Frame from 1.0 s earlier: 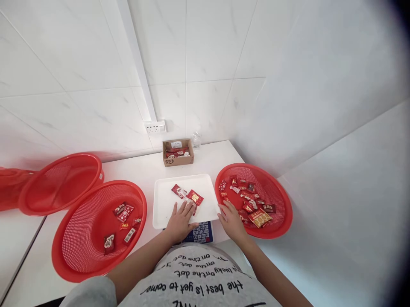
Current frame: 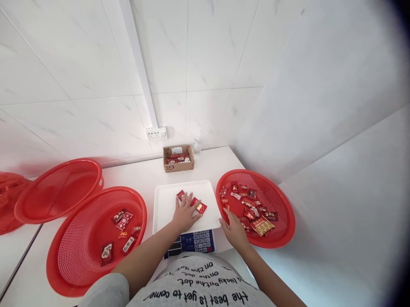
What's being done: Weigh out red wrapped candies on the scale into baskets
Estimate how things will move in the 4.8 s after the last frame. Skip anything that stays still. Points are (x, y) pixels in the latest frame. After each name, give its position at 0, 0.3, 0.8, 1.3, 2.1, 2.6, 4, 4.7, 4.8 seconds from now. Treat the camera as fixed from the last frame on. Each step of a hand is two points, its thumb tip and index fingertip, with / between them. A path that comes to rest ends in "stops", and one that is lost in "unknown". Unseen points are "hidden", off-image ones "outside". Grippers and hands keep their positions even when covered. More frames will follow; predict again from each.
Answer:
red plastic basket: (59, 190) (59, 190) (59, 190) (59, 190) (59, 190) (59, 190) (61, 188) (120, 187) (120, 187)
bunch of red and white candy packets: (192, 203) (189, 205) (188, 204) (188, 207) (185, 207) (182, 211) (174, 211) stops
left hand: (200, 214)/(200, 200) (197, 212)/(195, 207) (190, 210)/(185, 197) (193, 211)/(193, 202) (188, 218)/(191, 201) (186, 219)/(189, 210) (105, 196)/(96, 192) (136, 217)/(134, 206) (152, 216)/(150, 204)
right hand: (222, 218)/(223, 209) (222, 218)/(223, 209) (222, 219)/(223, 210) (222, 219)/(223, 210) (222, 219)/(223, 210) (222, 218)/(224, 210) (225, 210)/(227, 212) stops

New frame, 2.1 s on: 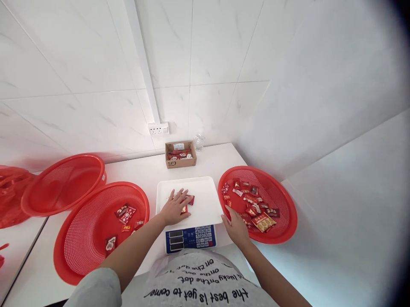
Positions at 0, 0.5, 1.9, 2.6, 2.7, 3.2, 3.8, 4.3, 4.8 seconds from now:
red plastic basket: (64, 184) (64, 184) (66, 183) (123, 182) stops
bunch of red and white candy packets: (187, 203) (184, 206) (177, 206) (177, 206) (177, 206) (183, 204) (169, 192) (128, 186) (130, 189)
left hand: (190, 213)/(193, 197) (188, 214)/(191, 205) (108, 191)/(99, 187) (139, 211)/(137, 201) (155, 211)/(152, 199) (189, 208)/(187, 199) (174, 186)/(171, 191) (115, 187)/(128, 181) (154, 198)/(156, 195)
right hand: (224, 214)/(225, 206) (224, 214)/(226, 206) (227, 206)/(228, 208) stops

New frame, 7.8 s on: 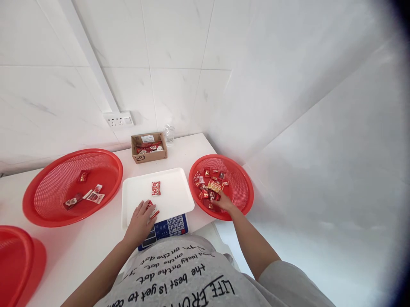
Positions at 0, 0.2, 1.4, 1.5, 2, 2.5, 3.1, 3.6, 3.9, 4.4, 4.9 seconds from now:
bunch of red wrapped candies: (156, 191) (156, 191) (156, 191) (156, 191) (154, 196) (155, 195) (160, 199) (159, 199) (166, 200) (165, 202) (163, 196)
left hand: (154, 216)/(156, 207) (153, 216)/(155, 207) (156, 215)/(154, 200) (158, 214)/(155, 197) (164, 205)/(162, 190) (164, 205)/(164, 192) (156, 207)/(152, 189) (161, 206)/(156, 190) (170, 217)/(172, 199) (160, 207)/(156, 189) (167, 206)/(170, 192)

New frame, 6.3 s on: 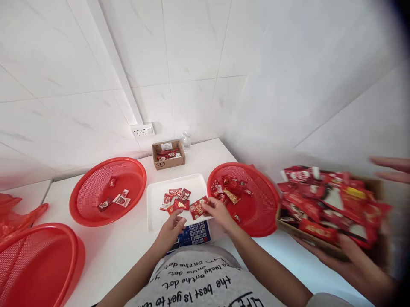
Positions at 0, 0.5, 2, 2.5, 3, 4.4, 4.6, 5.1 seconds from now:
red plastic basket: (108, 191) (108, 191) (108, 191) (108, 191) (101, 220) outside stops
red patterned snack packet: (199, 207) (185, 211) hidden (177, 209) stops
left hand: (184, 218)/(185, 213) (180, 213)/(176, 200) (187, 200)/(182, 186) (106, 212)/(81, 214) (66, 235)/(60, 239) (90, 231)/(94, 211) (101, 221)/(100, 208) (162, 208)/(156, 195)
right hand: (202, 203)/(202, 203) (190, 210)/(187, 203) (214, 203)/(215, 191) (209, 205)/(211, 194) stops

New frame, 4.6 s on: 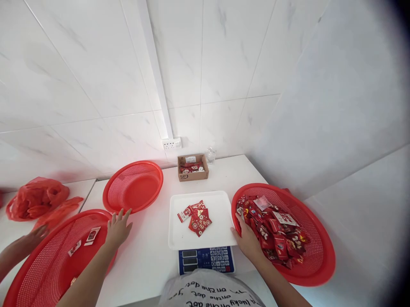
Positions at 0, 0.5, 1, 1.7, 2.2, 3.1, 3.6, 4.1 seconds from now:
red plastic basket: (133, 188) (133, 188) (133, 188) (133, 188) (133, 188) (141, 195) (146, 197) (145, 197)
bunch of red wrapped candies: (196, 217) (196, 217) (202, 214) (143, 193) (146, 203) stops
left hand: (129, 222)/(130, 210) (184, 221)/(179, 206) (208, 222)/(205, 211) (156, 183)/(146, 175) (199, 213)/(206, 212) (155, 215)/(155, 213) (166, 213)/(164, 208) (195, 230)/(195, 225)
right hand: (234, 227)/(236, 215) (234, 228)/(236, 214) (234, 228)/(236, 214) (234, 229)/(236, 214) (234, 229)/(236, 214) (242, 221)/(240, 219) (272, 219)/(268, 211) (264, 238)/(261, 226)

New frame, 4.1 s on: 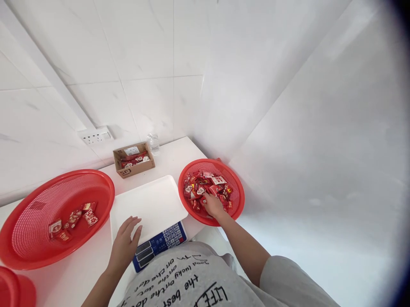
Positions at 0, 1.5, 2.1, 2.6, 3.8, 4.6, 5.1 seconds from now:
dark red snack packet: hidden hidden hidden hidden (171, 203) (159, 211) (155, 211)
left hand: (140, 227)/(142, 221) (145, 226)/(140, 214) (145, 224)/(142, 213) (141, 229)/(140, 218) (143, 230)/(142, 219) (164, 221)/(164, 207) (161, 220)/(159, 205)
right hand: (205, 204)/(202, 195) (177, 204)/(174, 194) (195, 203)/(191, 191) (200, 196)/(201, 186) (171, 205)/(170, 201) (196, 199)/(194, 188) (198, 197)/(197, 187)

